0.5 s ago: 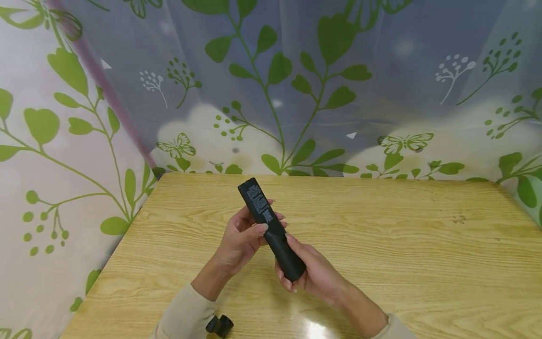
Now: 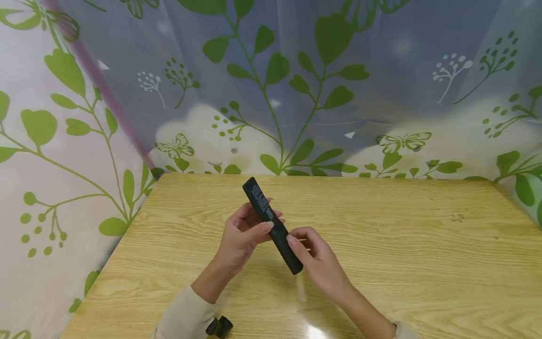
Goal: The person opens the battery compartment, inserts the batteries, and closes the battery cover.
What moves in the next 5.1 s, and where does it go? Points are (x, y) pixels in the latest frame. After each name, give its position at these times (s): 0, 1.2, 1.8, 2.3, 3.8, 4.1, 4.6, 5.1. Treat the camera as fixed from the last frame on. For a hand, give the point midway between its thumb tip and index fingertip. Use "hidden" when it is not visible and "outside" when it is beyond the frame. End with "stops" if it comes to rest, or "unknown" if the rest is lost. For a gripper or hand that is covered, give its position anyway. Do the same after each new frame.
black remote control: (274, 226) (281, 216) (286, 210) (292, 212) (313, 223) (313, 229) (317, 235) (322, 240)
left hand: (271, 209) (275, 208) (283, 221) (285, 220) (303, 228) (301, 221) (304, 222) (309, 227)
right hand: (287, 233) (293, 237) (301, 234) (304, 235) (324, 240) (325, 243) (328, 247) (332, 250)

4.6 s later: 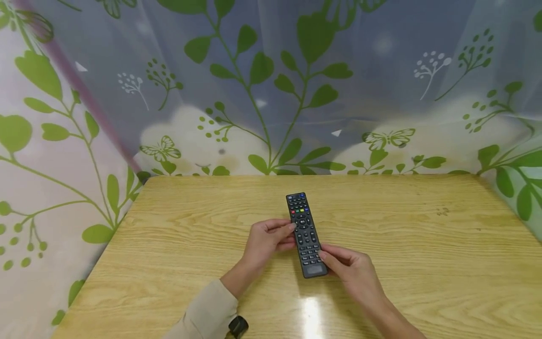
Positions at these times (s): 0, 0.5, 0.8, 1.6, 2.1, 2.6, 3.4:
left hand: (293, 222) (299, 226) (300, 226) (301, 225) (300, 227) (302, 230) unknown

